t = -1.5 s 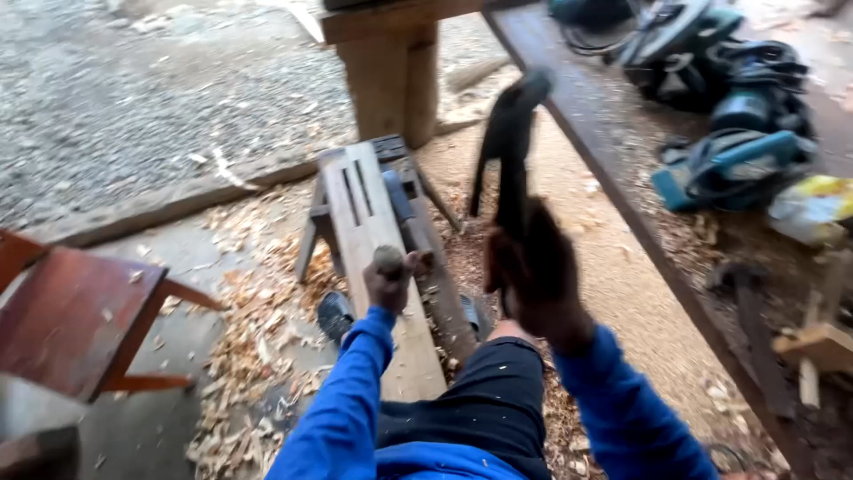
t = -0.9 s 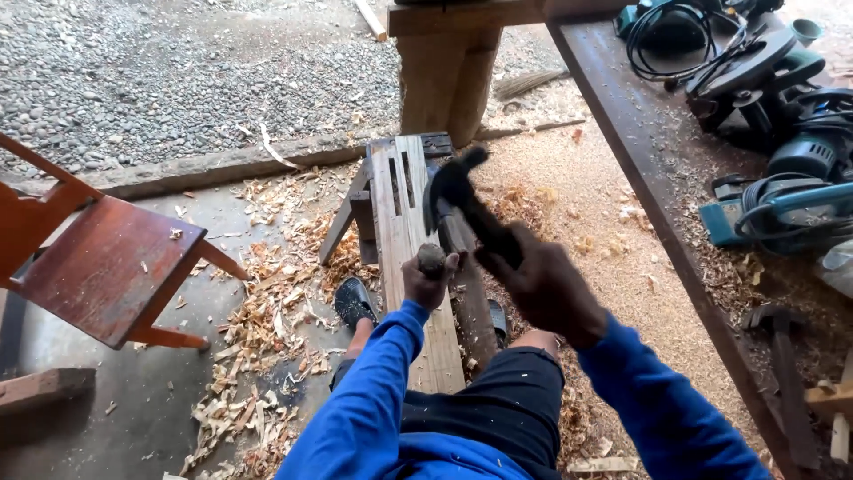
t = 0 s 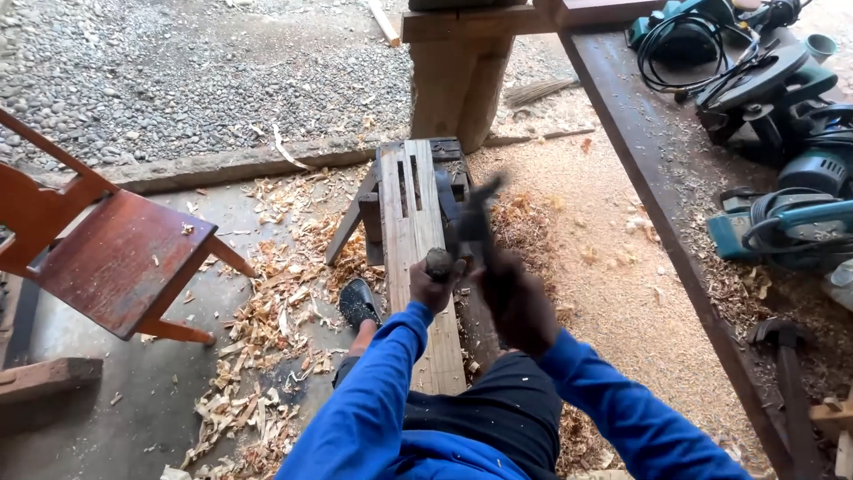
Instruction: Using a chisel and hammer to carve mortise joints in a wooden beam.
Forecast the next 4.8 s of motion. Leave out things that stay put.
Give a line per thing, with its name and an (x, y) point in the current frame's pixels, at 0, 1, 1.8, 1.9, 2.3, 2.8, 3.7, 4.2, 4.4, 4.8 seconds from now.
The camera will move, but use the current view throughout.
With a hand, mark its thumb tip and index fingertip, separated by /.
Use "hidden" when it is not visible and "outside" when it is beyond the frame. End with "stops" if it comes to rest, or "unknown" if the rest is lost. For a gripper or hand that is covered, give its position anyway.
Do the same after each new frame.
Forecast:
wooden-handled chisel: (437, 268) (441, 358) (484, 342) (458, 340) (468, 345) (432, 304) (314, 320) (315, 334) (310, 323) (309, 329)
black claw hammer: (482, 240) (531, 357) (513, 343) (494, 341) (521, 336) (523, 342) (500, 315) (547, 305) (501, 306) (612, 258)
left hand: (461, 264)/(451, 274) (472, 360)/(459, 361) (508, 373)/(492, 334) (486, 357)/(481, 339) (488, 351)/(489, 343) (453, 297)/(453, 290) (323, 303)/(321, 300) stops
right hand: (477, 278)/(491, 282) (526, 370)/(518, 390) (502, 363)/(504, 356) (493, 355)/(501, 336) (523, 360)/(549, 320) (519, 344)/(533, 347) (498, 320)/(508, 317) (540, 319)/(547, 315) (493, 329)/(509, 329) (594, 286)/(599, 274)

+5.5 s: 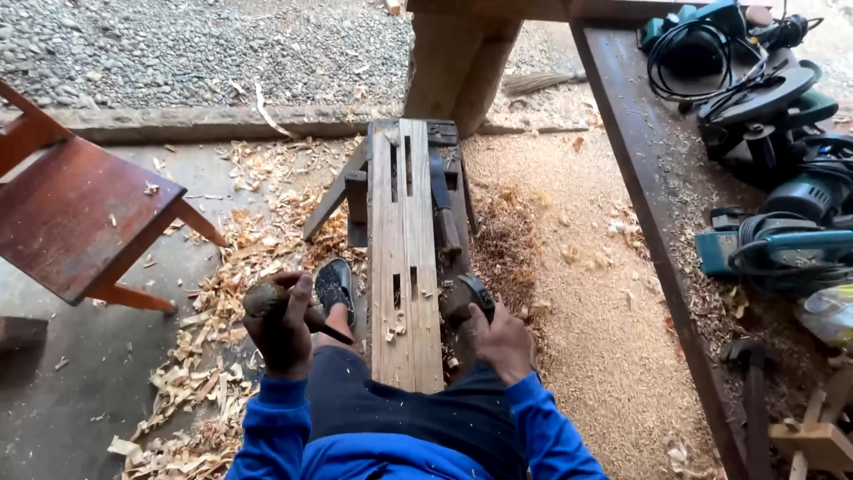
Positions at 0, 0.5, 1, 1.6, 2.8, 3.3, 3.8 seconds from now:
wooden-handled chisel: (293, 312) (328, 309) (420, 311) (442, 320) (447, 303) (445, 308) (444, 309)
black claw hammer: (477, 304) (489, 309) (477, 311) (466, 322) (469, 295) stops
rusty claw hammer with brown handle: (757, 403) (757, 403) (757, 403) (757, 403) (573, 328) (566, 329) (534, 322)
left hand: (304, 279)/(301, 277) (323, 282)/(323, 282) (434, 308)/(425, 284) (460, 335)/(461, 314) (468, 311)/(466, 287) (460, 317)/(463, 291) (457, 317)/(461, 292)
right hand: (474, 307)/(489, 314) (486, 314)/(503, 321) (476, 318)/(497, 327) (686, 322)/(734, 322) (543, 322)/(540, 339) (543, 333)/(538, 325) (519, 321)/(519, 316)

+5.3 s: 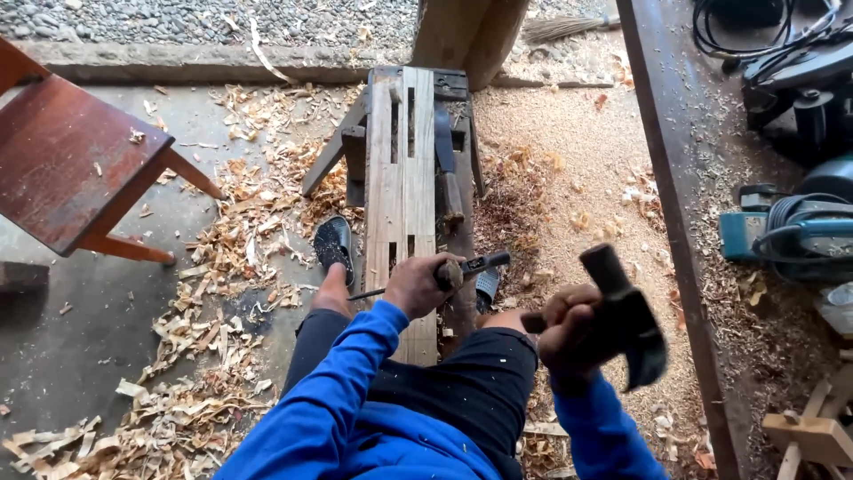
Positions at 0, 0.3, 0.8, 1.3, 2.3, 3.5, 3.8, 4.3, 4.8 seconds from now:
wooden-handled chisel: (444, 277) (443, 280) (452, 288) (444, 315) (389, 250) (438, 323) (435, 319) (436, 315) (436, 305)
black claw hammer: (465, 268) (466, 270) (472, 279) (471, 316) (516, 326) (513, 347) (518, 350) (565, 475) (506, 457)
rusty claw hammer with brown handle: (600, 324) (533, 292) (767, 380) (766, 385) (766, 396) stops
left hand: (457, 286)/(464, 261) (454, 288)/(462, 265) (462, 294)/(471, 272) (459, 323)/(480, 305) (408, 259)/(398, 225) (464, 345)/(460, 340) (459, 343)/(457, 337) (449, 344)/(454, 335) (449, 330)/(453, 321)
right hand: (579, 311)/(569, 302) (513, 291)/(516, 286) (747, 378)/(772, 390) (457, 311)/(480, 274) (485, 328)/(486, 335) (494, 359)/(499, 363) (497, 364)/(500, 362) (516, 457)/(534, 427) (472, 452)/(495, 429)

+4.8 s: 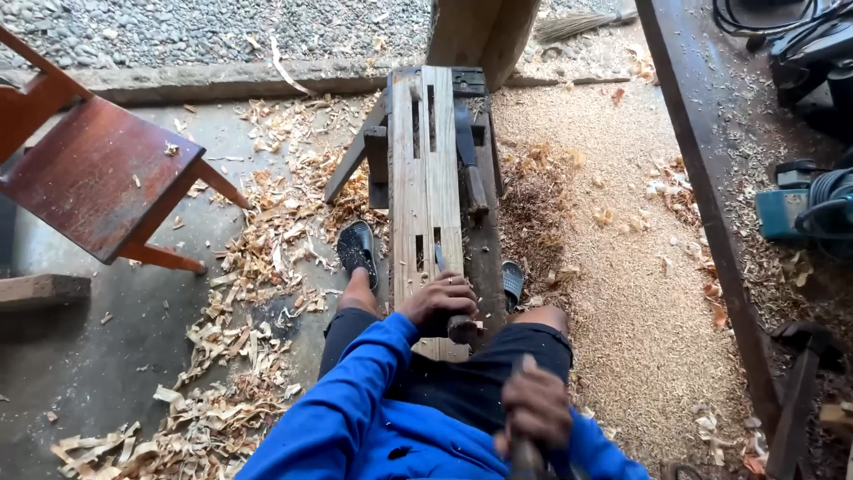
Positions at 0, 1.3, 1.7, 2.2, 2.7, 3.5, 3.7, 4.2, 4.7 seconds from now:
wooden-handled chisel: (452, 297) (455, 297) (453, 300) (455, 298) (453, 296) (456, 251) (458, 181) (437, 191) (441, 199)
black claw hammer: (528, 447) (555, 407) (491, 377) (525, 421) (521, 441) (490, 346) (511, 344) (517, 353) (676, 244)
left hand: (466, 323)/(469, 313) (475, 323)/(477, 311) (469, 322)/(474, 314) (472, 316)/(472, 305) (467, 316)/(471, 307) (462, 248)/(459, 256) (481, 180)/(474, 172) (464, 186)/(454, 190) (465, 198)/(454, 195)
right hand: (493, 442)/(515, 419) (509, 388)/(526, 386) (503, 386)/(505, 368) (490, 389)/(498, 371) (491, 462)/(518, 424) (492, 360)/(498, 342) (495, 355)/(503, 339) (500, 361)/(498, 367) (622, 269)/(587, 218)

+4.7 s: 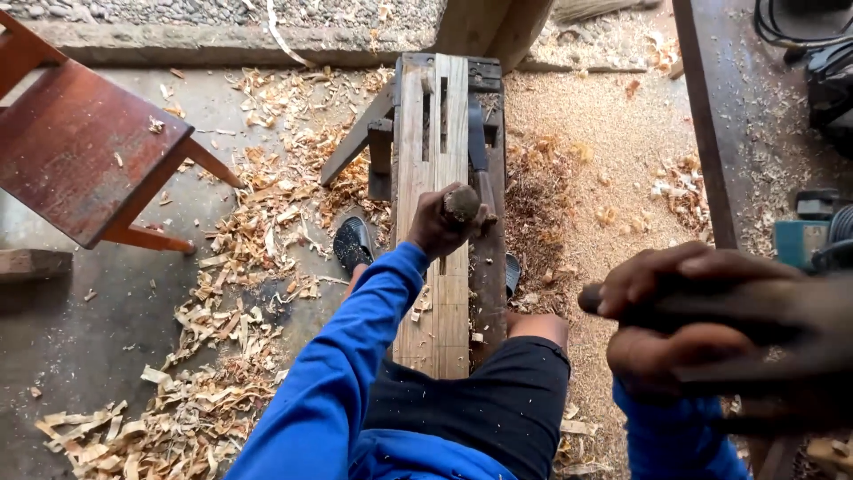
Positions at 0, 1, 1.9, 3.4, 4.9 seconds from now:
wooden-handled chisel: (458, 209) (454, 217) (441, 193) (435, 233) (391, 181)
black claw hammer: (746, 327) (540, 315) (529, 340) (531, 366) (530, 360)
left hand: (485, 211)/(473, 206) (475, 209)/(475, 224) (464, 191)/(450, 178) (462, 230)/(448, 227) (421, 148)/(411, 160)
right hand: (682, 349)/(636, 272) (531, 322)/(535, 312) (528, 343)/(516, 362) (530, 366)/(517, 385) (532, 350)/(519, 369)

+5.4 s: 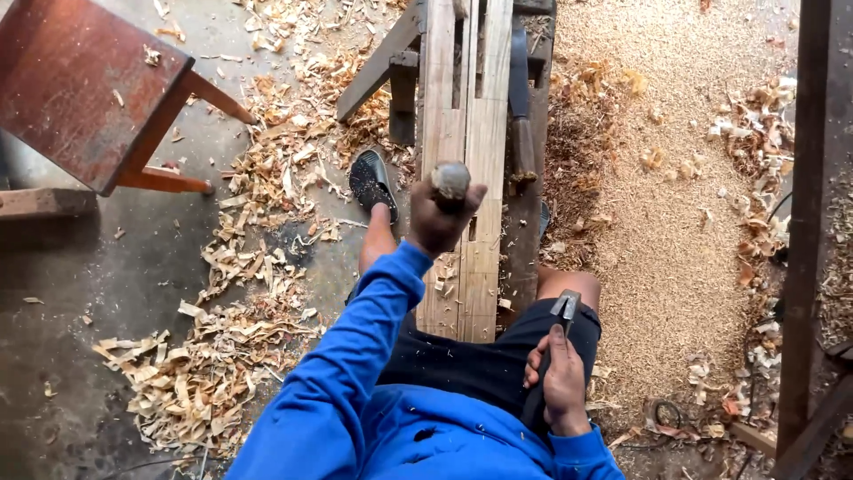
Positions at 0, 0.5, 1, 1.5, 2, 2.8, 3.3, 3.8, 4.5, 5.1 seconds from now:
wooden-handled chisel: (449, 191) (475, 327) (482, 306) (475, 285) (476, 269) (482, 275) (473, 88) (485, 149) (490, 155) (471, 159)
black claw hammer: (556, 336) (549, 334) (553, 334) (512, 344) (498, 351) (509, 392) (561, 342) (560, 354) (578, 309) (509, 150)
left hand: (484, 189)/(468, 182) (509, 367)/(498, 359) (508, 339)/(508, 329) (497, 316)/(498, 309) (487, 302)/(493, 298) (492, 294)/(497, 287) (497, 86)/(493, 91) (518, 155)/(507, 156) (518, 159)/(512, 148) (512, 154)/(500, 140)
right hand: (560, 329)/(542, 347) (554, 334)/(535, 353) (556, 330)/(535, 346) (508, 377)/(530, 365) (523, 357)/(523, 341) (510, 382)/(522, 370) (536, 355)/(552, 350) (542, 365)/(538, 361) (559, 319)/(553, 300) (508, 176)/(518, 147)

